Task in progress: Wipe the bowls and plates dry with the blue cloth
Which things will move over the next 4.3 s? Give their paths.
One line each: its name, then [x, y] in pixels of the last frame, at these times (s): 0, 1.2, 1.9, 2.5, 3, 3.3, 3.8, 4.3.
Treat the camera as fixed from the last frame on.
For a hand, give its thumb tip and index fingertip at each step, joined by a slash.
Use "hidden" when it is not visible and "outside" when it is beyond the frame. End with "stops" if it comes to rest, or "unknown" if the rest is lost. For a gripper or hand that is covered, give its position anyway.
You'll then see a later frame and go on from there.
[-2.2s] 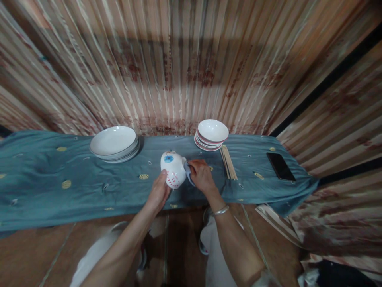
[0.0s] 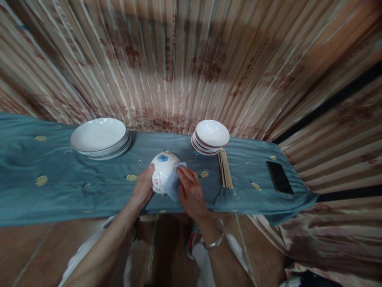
white floral bowl: [164, 171] [165, 171] [167, 178] [168, 186] [170, 181] [171, 177] [162, 175] [156, 172]
blue cloth: [173, 183] [174, 181] [163, 184] [163, 171] [167, 162] [182, 160] [179, 167] [168, 172]
right hand: [183, 184]/[174, 168] [184, 184]/[176, 169] [173, 187]/[167, 173] [166, 163]/[163, 155] [170, 159]/[164, 156] [178, 159]/[174, 162] [180, 163]/[174, 163] [166, 179]/[174, 164]

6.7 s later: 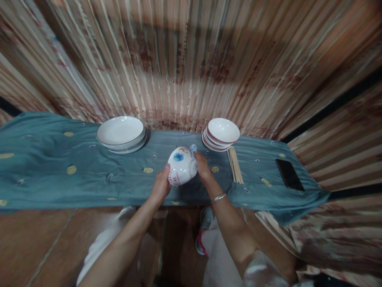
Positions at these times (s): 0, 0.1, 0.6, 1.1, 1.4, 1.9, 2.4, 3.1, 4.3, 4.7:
white floral bowl: [181, 166] [180, 166] [174, 169] [171, 168] [171, 167] [174, 163] [175, 167] [175, 167] [191, 157] [184, 158]
blue cloth: [193, 150] [193, 152] [189, 159] [183, 163] [180, 164] [166, 171] [184, 159] [188, 167] [202, 174] [196, 178]
left hand: [171, 162]/[178, 166] [168, 162]/[176, 162] [158, 162]/[166, 156] [156, 163]/[162, 156] [156, 163]/[161, 156] [161, 163]/[168, 157] [164, 162]/[171, 157] [163, 163]/[169, 159] [168, 158]/[163, 152] [174, 161]/[177, 156]
right hand: [194, 151]/[188, 152] [193, 152]/[187, 154] [191, 156]/[185, 158] [187, 163]/[184, 157] [182, 168]/[186, 156] [170, 177]/[168, 162] [187, 164]/[185, 152] [193, 166]/[184, 162] [206, 155]/[201, 154] [202, 154]/[191, 156]

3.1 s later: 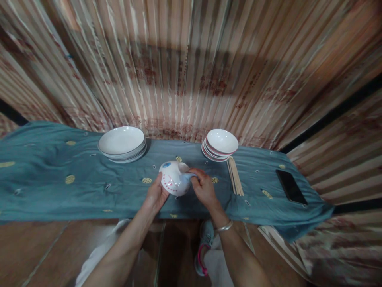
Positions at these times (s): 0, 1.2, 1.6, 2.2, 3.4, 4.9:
white floral bowl: [175, 178] [191, 168] [183, 169] [177, 173] [188, 173] [186, 174]
blue cloth: [187, 178] [202, 185] [195, 190] [201, 170] [177, 182] [180, 193]
left hand: [163, 173]/[169, 169] [167, 168]/[162, 163] [173, 172]/[177, 167] [172, 174]/[166, 166] [179, 181]/[174, 172] [177, 179]/[173, 172]
right hand: [192, 177]/[184, 173] [206, 165]/[201, 165] [202, 165]/[191, 167] [207, 165]/[203, 161] [179, 178]/[173, 173] [178, 186]/[173, 189]

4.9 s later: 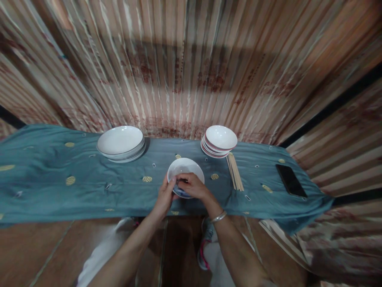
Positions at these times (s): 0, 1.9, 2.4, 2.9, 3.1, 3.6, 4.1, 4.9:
white floral bowl: [186, 171] [226, 129] [222, 134] stops
blue cloth: [180, 190] [225, 152] [224, 154] [224, 156] [229, 159] [172, 177] [147, 174] [140, 156]
right hand: [178, 183]/[173, 186] [232, 144]/[237, 134] [229, 143]/[235, 135] [229, 143]/[238, 140] [235, 145]/[236, 143] [172, 161]/[169, 167] [148, 162]/[147, 168] [138, 147]/[138, 153]

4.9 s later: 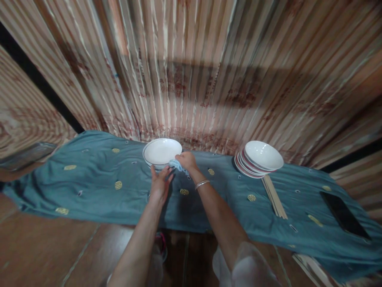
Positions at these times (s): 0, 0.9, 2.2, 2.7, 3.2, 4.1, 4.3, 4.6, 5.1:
blue cloth: [178, 167] [221, 204] [212, 177] [195, 182] [203, 204] [216, 179] [210, 175] [201, 176] [199, 199]
white plate with dark rim: [162, 151] [204, 177] [212, 195] [217, 194] [216, 193] [213, 194] [215, 195] [216, 194] [216, 192]
left hand: [167, 169]/[153, 163] [197, 189]/[191, 187] [203, 198]/[197, 187] [201, 197]/[200, 193] [201, 196]/[197, 189] [201, 197]/[195, 185] [201, 197]/[195, 185] [200, 196]/[194, 185] [197, 195]/[194, 186]
right hand: [177, 157]/[177, 163] [218, 187]/[224, 199] [216, 185]/[211, 179] [199, 190]/[195, 187] [208, 207]/[206, 211] [220, 185]/[218, 179] [213, 184]/[210, 175] [203, 186]/[199, 177] [202, 202]/[201, 204]

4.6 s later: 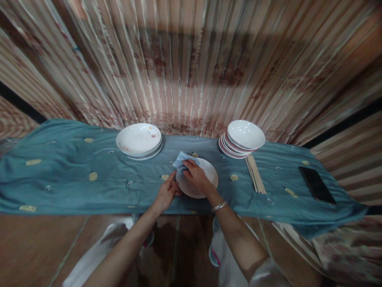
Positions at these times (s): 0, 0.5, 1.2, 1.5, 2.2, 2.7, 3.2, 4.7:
blue cloth: [183, 161] [180, 185] [199, 175] [188, 168] [203, 188] [208, 167] [196, 159] [214, 173]
right hand: [185, 171]/[180, 163] [183, 187]/[182, 189] [203, 178]/[201, 179] [193, 175]/[189, 171] [208, 190]/[206, 192] [210, 171]/[206, 171] [193, 171]/[191, 160] [211, 179]/[210, 185]

